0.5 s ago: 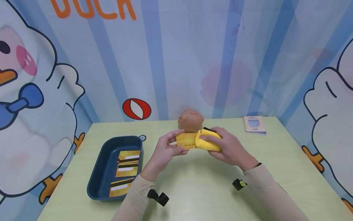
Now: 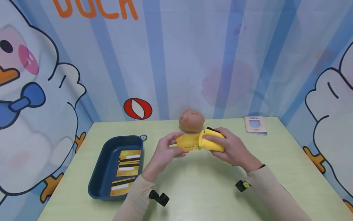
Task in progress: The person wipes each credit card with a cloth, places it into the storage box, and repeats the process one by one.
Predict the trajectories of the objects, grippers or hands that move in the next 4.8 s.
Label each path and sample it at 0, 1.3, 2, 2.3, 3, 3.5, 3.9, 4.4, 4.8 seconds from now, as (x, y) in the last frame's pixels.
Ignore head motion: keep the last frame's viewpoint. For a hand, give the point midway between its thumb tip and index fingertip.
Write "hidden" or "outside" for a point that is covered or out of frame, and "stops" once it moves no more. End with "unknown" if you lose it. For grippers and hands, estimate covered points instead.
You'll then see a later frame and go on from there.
yellow cloth with black trim: (213, 142) (216, 143) (216, 143) (215, 143) (208, 142) (199, 143) stops
left hand: (183, 138) (184, 143) (185, 140) (185, 140) (185, 138) (192, 142) (193, 141) (191, 140) (187, 138)
right hand: (204, 141) (206, 141) (206, 141) (206, 141) (200, 141) (193, 145) (190, 146) (190, 146) (193, 144)

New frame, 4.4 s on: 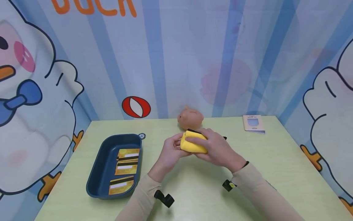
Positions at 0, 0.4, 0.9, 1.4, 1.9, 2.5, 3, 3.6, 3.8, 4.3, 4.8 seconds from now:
gold credit card: hidden (183, 141) (183, 140) (186, 140) (187, 141) (184, 143) (167, 146) (126, 151) (120, 165) (122, 182) (121, 184)
yellow cloth with black trim: (195, 142) (197, 141) (200, 141) (205, 141) (208, 142) (212, 142) (219, 144) (223, 148) (222, 148) (225, 151) (230, 159)
left hand: (190, 138) (186, 137) (184, 136) (182, 136) (182, 136) (179, 139) (164, 139) (127, 144) (122, 157) (123, 172) (124, 178)
right hand: (189, 144) (191, 143) (194, 143) (198, 143) (200, 143) (203, 142) (209, 144) (212, 147) (212, 147) (214, 149) (217, 147)

